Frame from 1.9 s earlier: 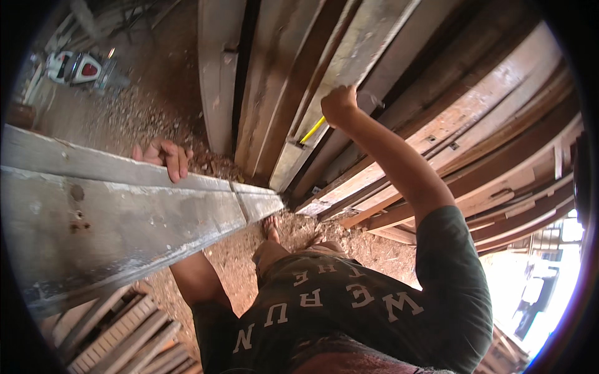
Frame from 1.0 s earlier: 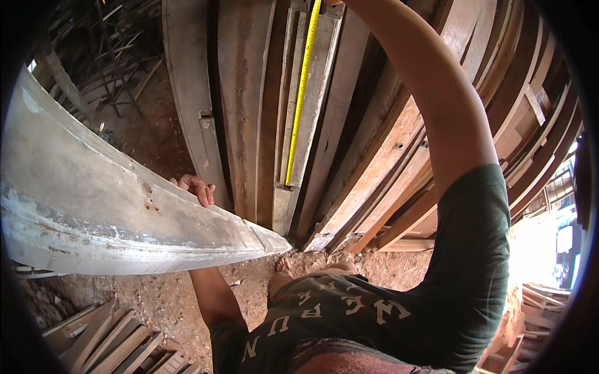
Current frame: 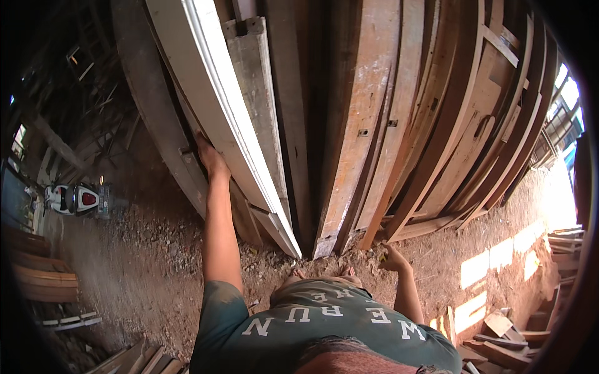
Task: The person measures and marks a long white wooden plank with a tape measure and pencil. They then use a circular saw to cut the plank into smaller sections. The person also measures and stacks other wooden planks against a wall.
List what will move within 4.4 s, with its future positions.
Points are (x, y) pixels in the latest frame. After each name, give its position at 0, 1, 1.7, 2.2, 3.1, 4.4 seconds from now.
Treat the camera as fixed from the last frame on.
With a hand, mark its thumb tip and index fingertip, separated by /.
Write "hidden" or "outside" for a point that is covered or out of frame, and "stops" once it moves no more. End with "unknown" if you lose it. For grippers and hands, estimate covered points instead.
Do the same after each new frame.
white painted wooden plank: (223, 122) (268, 98) (268, 93) stops
yellow and black tape measure: (384, 256) (379, 284) (390, 299) (395, 296) (371, 187) (397, 270)
orange paint-stained wooden plank: (365, 108) (365, 108) (370, 86) (352, 92) (375, 134) (276, 240)
left hand: (196, 132)/(205, 124) (304, 116)/(297, 112) (351, 116)/(336, 114) (331, 128)/(315, 129) (343, 151)/(328, 143) (226, 211)/(234, 211)
right hand: (377, 269)/(383, 245) (370, 285)/(377, 268) (382, 302)/(386, 296) (386, 287)/(391, 283) (365, 180)/(361, 163) (394, 270)/(389, 267)

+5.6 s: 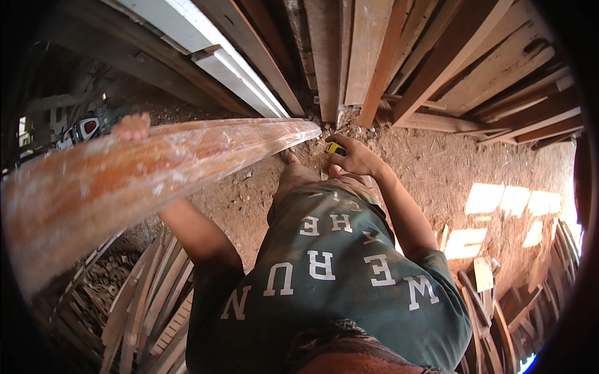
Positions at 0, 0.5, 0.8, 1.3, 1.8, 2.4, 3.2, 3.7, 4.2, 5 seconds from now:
yellow and black tape measure: (337, 151) (322, 131) (305, 110) (271, 111) (284, 107) (283, 67) (327, 31) (316, 64) (235, 115) (294, 95)
orange paint-stained wooden plank: (154, 168) (162, 76) (186, 56) (200, 36) (200, 14) (176, 21) outside outside outside (172, 25)
left hand: (114, 141)/(125, 139) (130, 64)/(150, 51) (113, 61)/(134, 26) (126, 37)/(166, 4) (135, 28)/outside (122, 70)/(148, 54) (252, 34)/(211, 39) (247, 20)/(220, 24) (211, 55)/(189, 55) (197, 74)/(180, 72)
right hand: (329, 158)/(330, 141) (310, 142)/(310, 122) (291, 128)/(289, 92) (249, 120)/(265, 75) (265, 117)/(276, 73) (253, 77)/(266, 44) (305, 36)/(307, 17) (303, 83)/(318, 32) (238, 147)/(227, 84) (297, 111)/(259, 84)

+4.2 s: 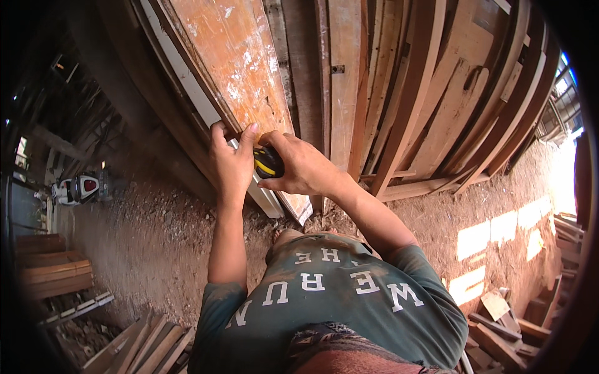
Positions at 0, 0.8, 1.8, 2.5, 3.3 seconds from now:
yellow and black tape measure: (267, 162) (300, 155) (264, 118) (269, 120) (289, 81)
orange paint-stained wooden plank: (245, 84) (225, 102) (225, 100) (218, 102) (210, 102)
left hand: (254, 125)/(234, 125) (240, 137)/(221, 137) (223, 138)/(222, 141) (221, 144)/(216, 146) (209, 143)/(207, 142)
right hand: (266, 184)/(264, 142) (301, 166)/(279, 147) (269, 129)/(238, 114) (271, 129)/(239, 117) (290, 93)/(268, 77)

